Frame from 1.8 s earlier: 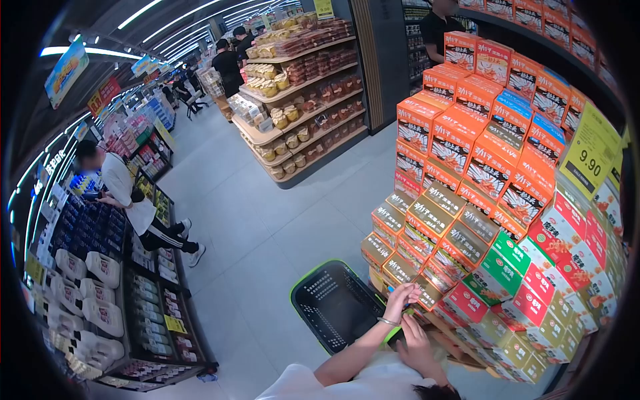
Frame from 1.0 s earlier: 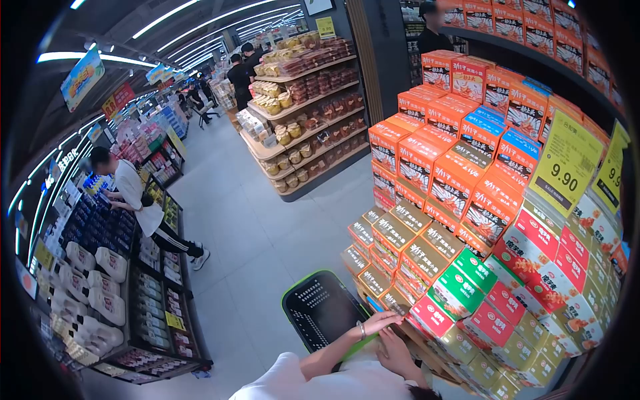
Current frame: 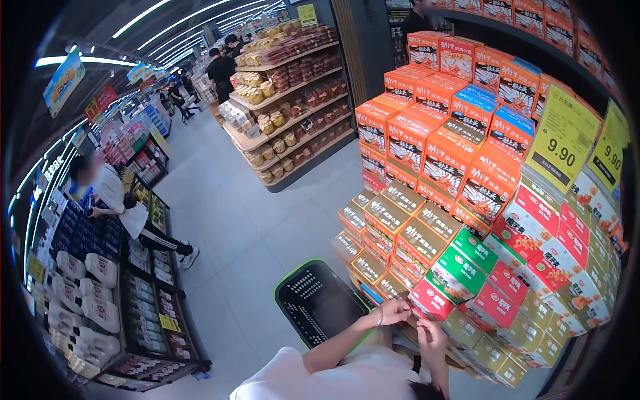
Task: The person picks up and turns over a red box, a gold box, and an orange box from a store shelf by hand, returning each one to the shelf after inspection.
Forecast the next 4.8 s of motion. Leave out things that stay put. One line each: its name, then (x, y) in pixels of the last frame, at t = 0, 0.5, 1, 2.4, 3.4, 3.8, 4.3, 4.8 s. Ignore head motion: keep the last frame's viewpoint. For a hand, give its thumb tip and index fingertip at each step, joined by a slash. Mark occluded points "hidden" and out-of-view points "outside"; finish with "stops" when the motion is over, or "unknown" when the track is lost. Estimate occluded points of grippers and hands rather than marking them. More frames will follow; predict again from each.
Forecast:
red and white konjac snack box: (493, 308) (493, 308) (493, 308) (493, 307) (485, 318) (479, 326) (465, 340) (432, 328)
left hand: (409, 313)/(409, 314) (411, 317)/(410, 317) (417, 317)/(418, 317) (422, 309)/(425, 310) (423, 310)/(426, 311) (425, 310)/(428, 309) (429, 311)/(431, 313) (418, 306)/(427, 303)
right hand: (422, 329)/(423, 322) (465, 320)/(467, 314) (463, 325)/(466, 318) (478, 312)/(498, 292) (477, 320)/(494, 299) (478, 326)/(490, 307) (464, 345)/(485, 323) (441, 326)/(459, 302)

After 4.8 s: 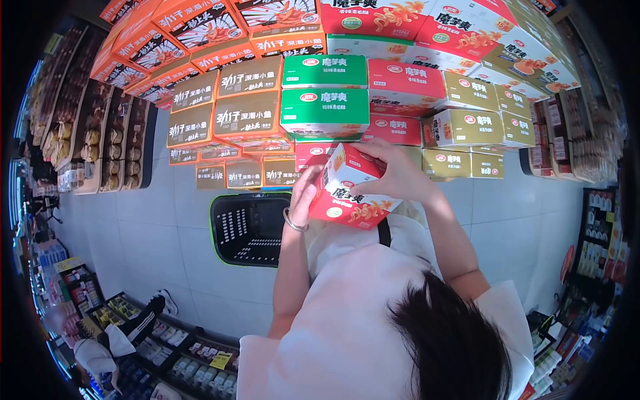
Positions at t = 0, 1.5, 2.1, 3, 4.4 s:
red and white konjac snack box: (354, 188) (347, 174) stops
right hand: (357, 193)/(355, 146) (375, 179)/(368, 166) (387, 169)/(373, 166) (386, 167)/(374, 165) unknown

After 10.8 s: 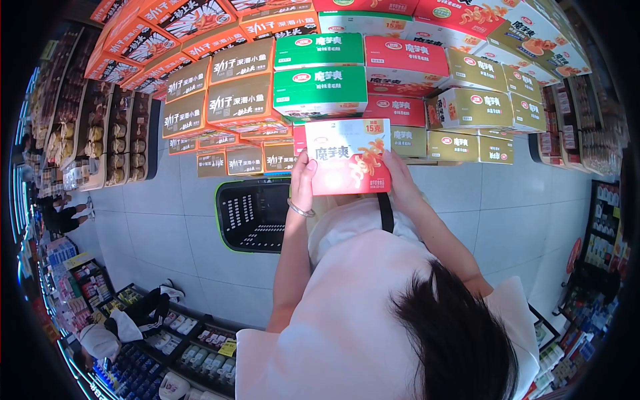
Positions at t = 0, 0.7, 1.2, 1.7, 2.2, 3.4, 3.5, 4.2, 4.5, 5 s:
red and white konjac snack box: (348, 156) (349, 157) (348, 156) (350, 156) (351, 171) (367, 172) (372, 174) (408, 129) (400, 121) (402, 118)
left hand: (311, 161)/(320, 149) (311, 161)/(320, 149) (312, 161)/(320, 149) (309, 162)/(319, 149) (301, 178)/(325, 157) (348, 192)/(339, 154) (353, 193)/(344, 156) (328, 155)/(339, 160) (322, 152)/(339, 163) (321, 150)/(340, 163)

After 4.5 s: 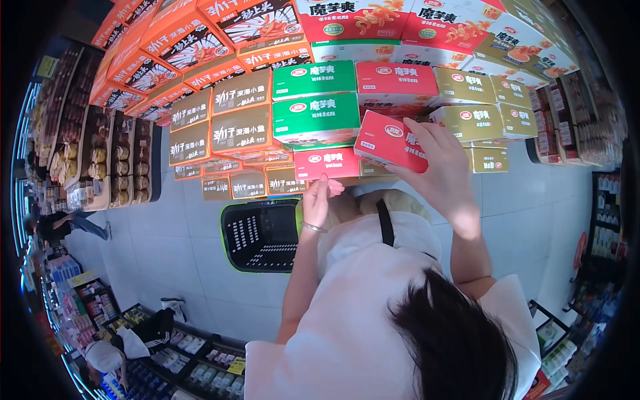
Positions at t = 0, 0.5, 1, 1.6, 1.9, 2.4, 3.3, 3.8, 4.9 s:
red and white konjac snack box: (393, 143) (396, 139) (395, 120) (401, 117) stops
right hand: (397, 166)/(411, 122) (405, 159)/(412, 117) (405, 138)/(406, 98) (445, 145)/(458, 102) (458, 141)/(471, 102) unknown

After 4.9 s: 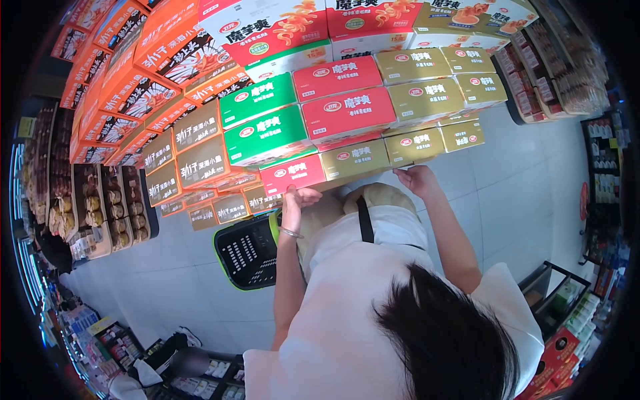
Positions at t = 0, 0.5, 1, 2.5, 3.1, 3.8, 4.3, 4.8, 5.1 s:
left hand: (287, 183)/(318, 195) (288, 183)/(319, 195) (288, 184)/(317, 195) (297, 182)/(323, 195) (313, 196)/(315, 191) (299, 190)/(303, 183) (297, 188)/(308, 185) (303, 191)/(318, 193) (300, 190)/(314, 192)
right hand: (408, 168)/(401, 163) (409, 166)/(404, 159) (439, 165)/(437, 164) (359, 182)/(353, 177) (361, 177)/(355, 172) (360, 179)/(353, 172) (350, 189)/(335, 194) (304, 148)/(288, 133) (262, 16)/outside

